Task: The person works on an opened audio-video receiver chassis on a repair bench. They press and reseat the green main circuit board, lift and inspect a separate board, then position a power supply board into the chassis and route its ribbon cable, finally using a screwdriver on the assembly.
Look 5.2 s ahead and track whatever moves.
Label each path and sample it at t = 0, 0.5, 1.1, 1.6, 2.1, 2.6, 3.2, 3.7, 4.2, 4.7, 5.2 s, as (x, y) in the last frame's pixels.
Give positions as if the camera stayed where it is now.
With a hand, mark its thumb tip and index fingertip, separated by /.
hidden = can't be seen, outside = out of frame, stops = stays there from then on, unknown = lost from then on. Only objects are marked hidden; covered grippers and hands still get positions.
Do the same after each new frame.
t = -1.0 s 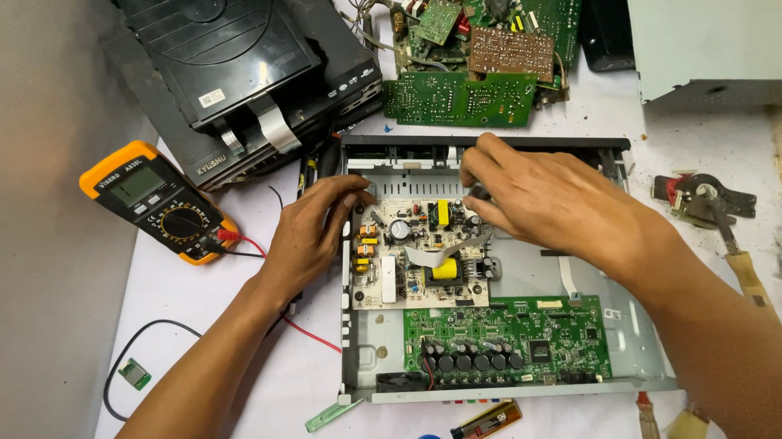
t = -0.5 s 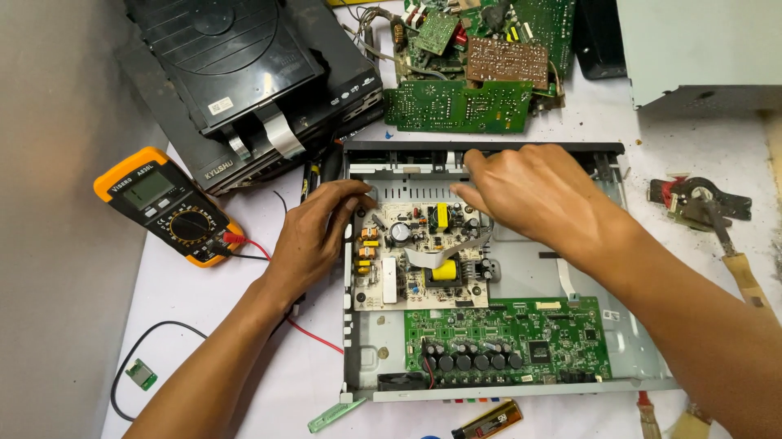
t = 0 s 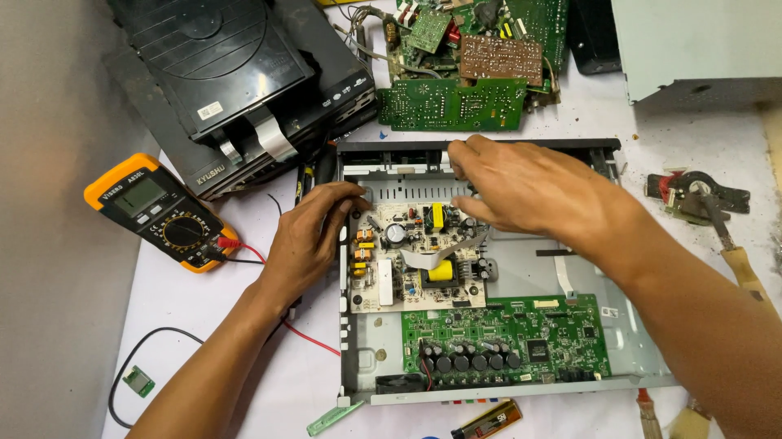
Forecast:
black-handled screwdriver: (470, 196) (470, 197) (474, 191) (473, 193) (471, 191) (494, 195) (512, 287) (510, 285) (499, 276) (487, 296) (482, 282)
right hand: (462, 201)/(469, 174) (471, 213)/(467, 183) (470, 206)/(469, 179) (464, 205)/(479, 184) (473, 201)/(469, 175) (482, 214)/(515, 184) (503, 293)/(521, 282) (501, 290)/(516, 278) (563, 308)/(485, 290) (499, 305)/(492, 293) (476, 290)/(491, 272)

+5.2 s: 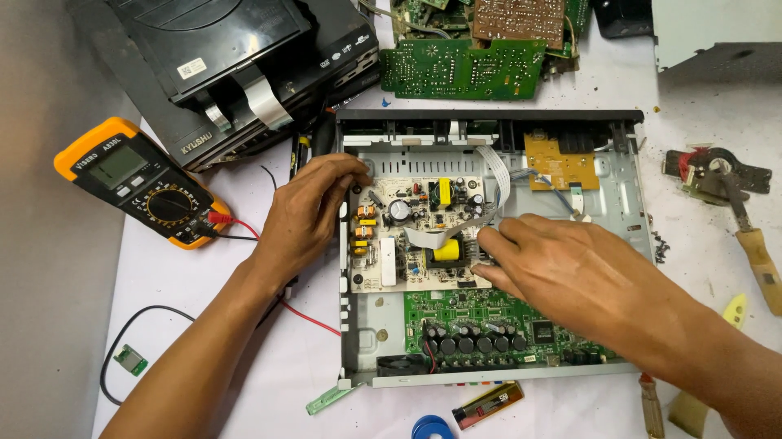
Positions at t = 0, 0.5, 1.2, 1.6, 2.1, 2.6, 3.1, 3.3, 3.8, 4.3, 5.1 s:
black-handled screwdriver: (491, 262) (494, 273) (491, 271) (489, 269) (489, 262) (493, 270) (493, 280) (493, 277) (628, 298) (706, 373) (674, 366)
left hand: (347, 178)/(364, 170) (347, 178)/(364, 170) (346, 177)/(362, 170) (346, 178)/(363, 170) (347, 177)/(364, 170) (346, 177)/(363, 169) (346, 176)/(364, 171) (348, 178)/(365, 171) (352, 178)/(367, 167) (383, 208)/(386, 202) (332, 277)/(337, 263)
right hand: (485, 271)/(501, 252) (486, 284)/(513, 268) (497, 285)/(494, 282) (496, 282)/(495, 257) (477, 269)/(517, 253) (504, 285)/(494, 279) (503, 293)/(515, 285) (499, 290)/(503, 275) (630, 318)/(609, 283) (681, 375)/(690, 362) (751, 369)/(750, 363)

